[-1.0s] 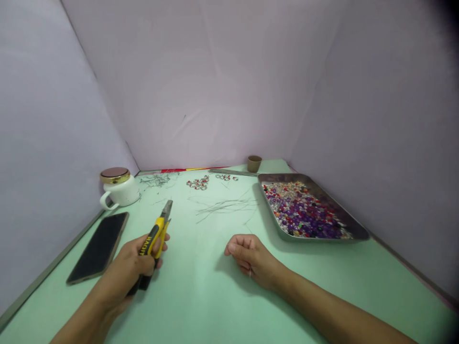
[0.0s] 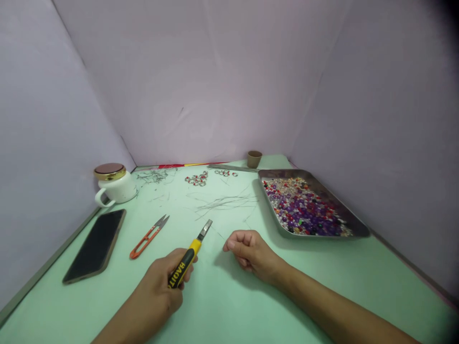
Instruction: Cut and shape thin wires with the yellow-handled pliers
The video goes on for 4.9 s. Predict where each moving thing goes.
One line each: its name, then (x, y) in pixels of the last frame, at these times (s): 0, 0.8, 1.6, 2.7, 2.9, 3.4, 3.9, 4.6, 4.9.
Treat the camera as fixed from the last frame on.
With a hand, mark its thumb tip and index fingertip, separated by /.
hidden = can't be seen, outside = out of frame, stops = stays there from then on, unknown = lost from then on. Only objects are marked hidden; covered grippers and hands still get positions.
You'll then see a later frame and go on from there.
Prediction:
yellow and black pliers: (188, 258) (190, 261) (182, 263) (186, 262) (186, 263) (189, 264) (194, 270) (198, 271) (176, 252)
small bunch of thin wires: (222, 243) (225, 249) (222, 241) (222, 232) (222, 239) (220, 241) (226, 245) (230, 246) (229, 248)
left hand: (171, 300)/(183, 282) (180, 302)/(187, 283) (173, 301)/(182, 286) (175, 300)/(188, 281) (176, 300)/(187, 282) (174, 302)/(185, 286) (183, 311)/(195, 293) (182, 311)/(198, 291) (172, 285)/(186, 256)
right hand: (227, 244)/(226, 251) (228, 244)/(228, 254) (228, 240)/(222, 248) (227, 233)/(223, 233) (226, 238)/(222, 242) (227, 240)/(220, 243) (229, 240)/(228, 248) (230, 243)/(232, 252) (230, 247)/(233, 255)

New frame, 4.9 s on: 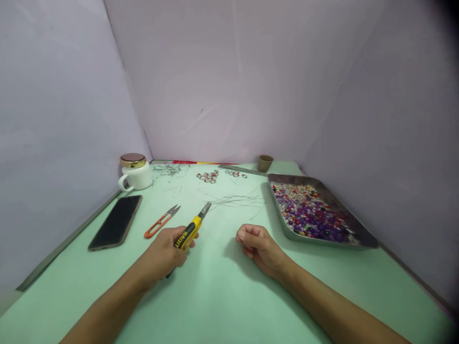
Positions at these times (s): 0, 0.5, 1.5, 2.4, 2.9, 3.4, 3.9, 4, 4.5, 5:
yellow and black pliers: (189, 233) (208, 254) (180, 237) (193, 242) (201, 245) (198, 247) (183, 227) (196, 243) (192, 251) (192, 251)
small bunch of thin wires: (237, 236) (238, 240) (237, 242) (230, 241) (233, 237) (233, 240) (236, 238) (235, 240) (232, 250) (230, 199)
left hand: (183, 259)/(196, 238) (190, 284)/(208, 271) (180, 258)/(186, 243) (182, 269)/(194, 258) (192, 274)/(200, 262) (189, 278)/(199, 263) (181, 244)/(182, 241) (197, 252)/(196, 250) (214, 249)/(223, 247) (204, 202)/(206, 210)
right hand: (238, 235)/(240, 242) (237, 230)/(236, 240) (235, 234)/(239, 243) (231, 239)/(237, 248) (234, 233)/(238, 242) (234, 236)/(238, 245) (235, 232)/(239, 241) (235, 232)/(238, 241) (224, 235)/(223, 250) (247, 199)/(242, 195)

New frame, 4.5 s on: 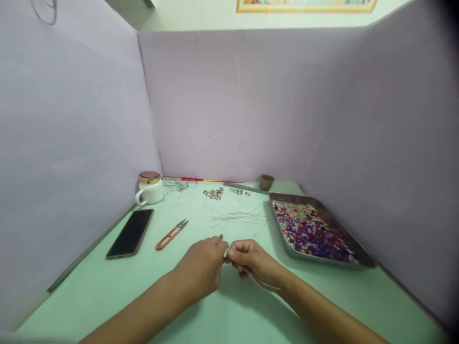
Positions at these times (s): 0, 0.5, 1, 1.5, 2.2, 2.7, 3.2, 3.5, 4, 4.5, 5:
small bunch of thin wires: (236, 262) (234, 215) (226, 215) (219, 221) (221, 226) (224, 231) (220, 234) (217, 226) (214, 228) (220, 229) (220, 234)
left hand: (220, 260)/(227, 259) (212, 218)/(213, 225) (226, 228)/(225, 240) (222, 216)/(221, 219) (227, 229)/(222, 240) (227, 236)/(224, 241) (227, 229)/(224, 235) (218, 221)/(219, 225) (212, 218)/(213, 219) (218, 224)/(217, 227) (211, 219)/(208, 223)
right hand: (229, 247)/(228, 261) (248, 216)/(244, 212) (226, 210)/(224, 215) (219, 223)/(221, 234) (222, 227)/(222, 224) (222, 220)/(226, 223) (242, 204)/(243, 206) (218, 227)/(220, 233) (217, 237)/(218, 235) (218, 233)/(220, 229) (218, 237)/(222, 239)

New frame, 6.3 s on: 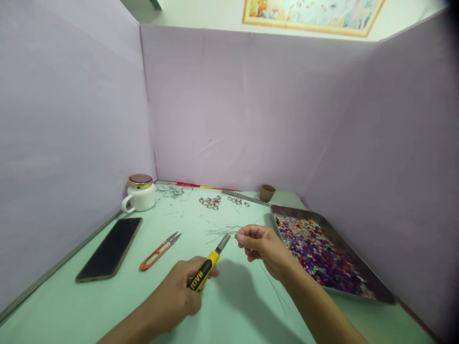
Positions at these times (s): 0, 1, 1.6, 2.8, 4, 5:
yellow and black pliers: (205, 269) (198, 261) (204, 265) (196, 258) (198, 276) (198, 276)
small bunch of thin wires: (247, 247) (240, 253) (242, 249) (240, 248) (220, 263) (207, 278)
left hand: (192, 299)/(215, 278) (187, 291)/(197, 278) (190, 295)/(197, 283) (181, 285)/(194, 277) (202, 264)/(203, 267) (205, 278)/(202, 285)
right hand: (235, 236)/(239, 240) (228, 251)/(228, 250) (229, 241)/(232, 245) (231, 245)/(232, 248) (212, 265)/(217, 270) (213, 276)/(218, 277)

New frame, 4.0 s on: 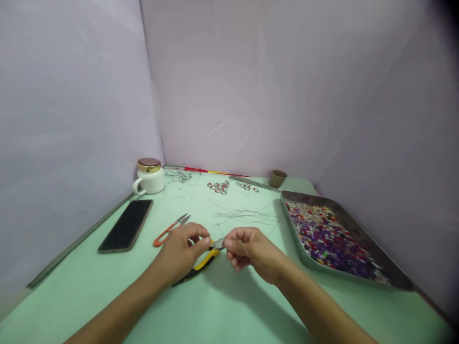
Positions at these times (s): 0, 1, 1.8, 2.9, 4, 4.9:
small bunch of thin wires: (229, 243) (217, 255) (215, 255) (212, 261) (211, 263) (263, 229)
left hand: (212, 243)/(212, 246) (215, 255)/(212, 261) (207, 252)/(210, 262) (206, 266)/(211, 276) (204, 263)/(203, 270) (190, 271)/(200, 263)
right hand: (222, 243)/(227, 248) (223, 254)/(227, 255) (220, 255)/(219, 263) (217, 269)/(215, 277) (217, 265)/(220, 268) (263, 228)/(259, 224)

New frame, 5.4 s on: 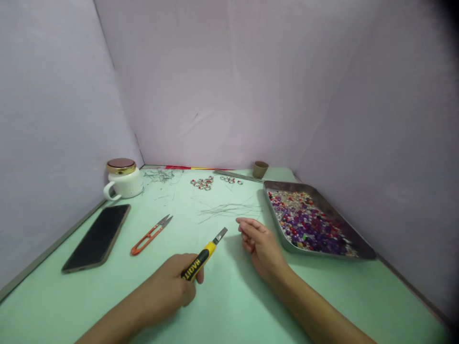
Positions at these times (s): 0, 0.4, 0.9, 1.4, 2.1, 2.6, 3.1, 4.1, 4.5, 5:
small bunch of thin wires: (240, 224) (232, 226) (230, 230) (232, 232) (228, 234) (231, 231) (214, 222) (215, 222) (222, 233) (210, 222)
left hand: (183, 297)/(198, 285) (188, 297)/(208, 274) (186, 301)/(209, 274) (184, 301)/(203, 283) (186, 299)/(206, 277) (186, 302)/(210, 273) (188, 300)/(213, 268) (187, 303)/(211, 274) (187, 305)/(208, 285) (186, 308)/(210, 275)
right hand: (241, 222)/(239, 220) (233, 229)/(230, 227) (231, 233)/(229, 231) (231, 234)/(234, 224) (230, 236)/(229, 242) (233, 233)/(233, 238) (233, 231)/(237, 236) (230, 234)/(234, 240) (229, 238)/(232, 243) (229, 235)/(230, 239)

